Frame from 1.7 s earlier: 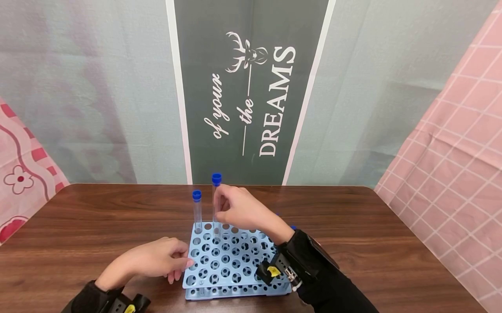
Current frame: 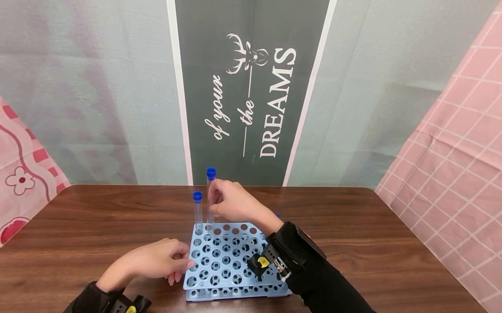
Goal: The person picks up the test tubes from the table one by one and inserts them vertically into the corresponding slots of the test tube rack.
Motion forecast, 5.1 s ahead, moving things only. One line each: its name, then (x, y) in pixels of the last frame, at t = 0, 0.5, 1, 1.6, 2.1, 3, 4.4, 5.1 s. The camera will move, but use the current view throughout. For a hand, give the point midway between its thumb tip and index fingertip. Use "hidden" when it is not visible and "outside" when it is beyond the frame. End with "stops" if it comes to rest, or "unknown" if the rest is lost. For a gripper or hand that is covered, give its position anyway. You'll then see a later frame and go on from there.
clear test tube with blue cap: (210, 200) (210, 200) (210, 202) (210, 206) (209, 208) (208, 212) stops
right hand: (214, 207) (213, 207) (212, 208) (212, 210) (211, 213) (211, 218) stops

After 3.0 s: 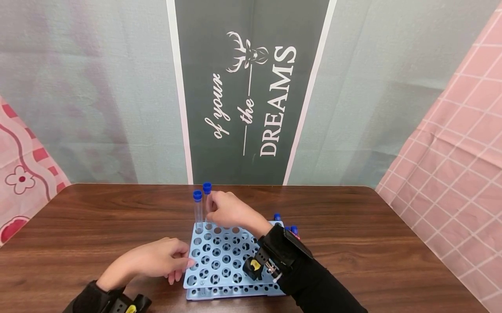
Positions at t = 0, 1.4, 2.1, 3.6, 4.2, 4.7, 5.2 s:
right hand: (211, 217) (212, 219) (211, 219) (215, 218) (219, 222) (224, 223) (230, 225)

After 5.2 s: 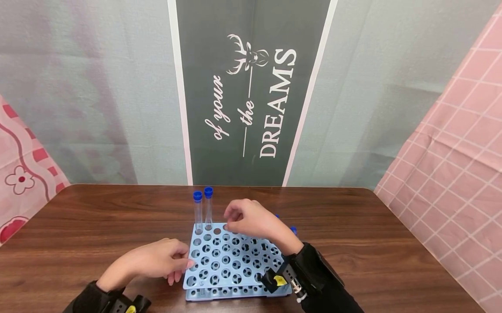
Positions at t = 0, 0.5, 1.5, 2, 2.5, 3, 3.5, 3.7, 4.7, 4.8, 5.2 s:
right hand: (230, 226) (236, 228) (256, 227) (262, 228) (271, 225) (280, 224) (286, 222) (290, 222) (299, 229) (299, 230) (301, 232)

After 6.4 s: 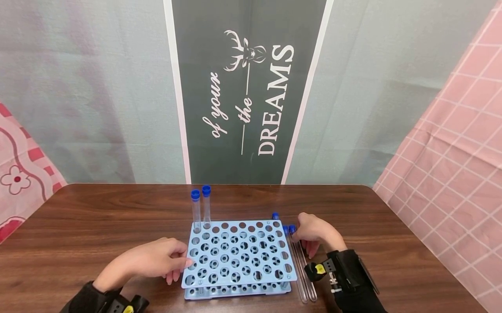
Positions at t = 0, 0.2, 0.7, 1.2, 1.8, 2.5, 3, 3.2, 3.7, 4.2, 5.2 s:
clear test tube with blue cap: (302, 263) (302, 263) (304, 259) (304, 259) (304, 259) (305, 257) (305, 255) (305, 254) (305, 249) (303, 242) (302, 228)
right hand: (301, 241) (300, 242) (300, 242) (301, 247) (303, 249) (303, 247) (304, 244) (303, 241) (302, 236) (302, 228) (304, 220)

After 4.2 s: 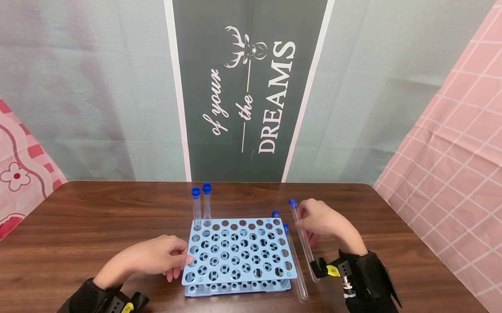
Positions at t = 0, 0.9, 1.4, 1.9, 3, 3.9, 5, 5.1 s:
clear test tube with blue cap: (304, 240) (303, 226) (302, 222) (301, 221) (299, 218) (297, 216) (295, 210) (295, 208)
right hand: (302, 226) (305, 218) (306, 216) (306, 216) (305, 216) (301, 214) (300, 207) (300, 205)

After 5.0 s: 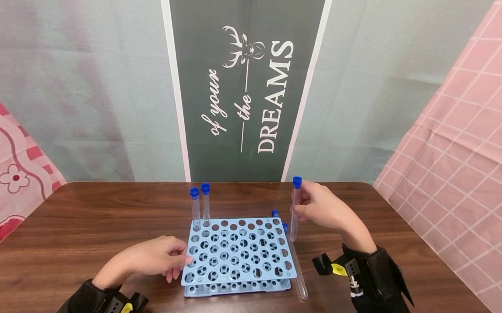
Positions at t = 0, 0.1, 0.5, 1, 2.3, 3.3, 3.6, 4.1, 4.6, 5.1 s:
clear test tube with blue cap: (295, 210) (294, 208) (288, 204) (278, 202) (250, 204) (236, 205) (234, 203) (228, 202) (222, 201) (218, 200)
right hand: (300, 206) (300, 205) (292, 201) (281, 200) (252, 203) (239, 201) (236, 201) (230, 198) (223, 197) (219, 198)

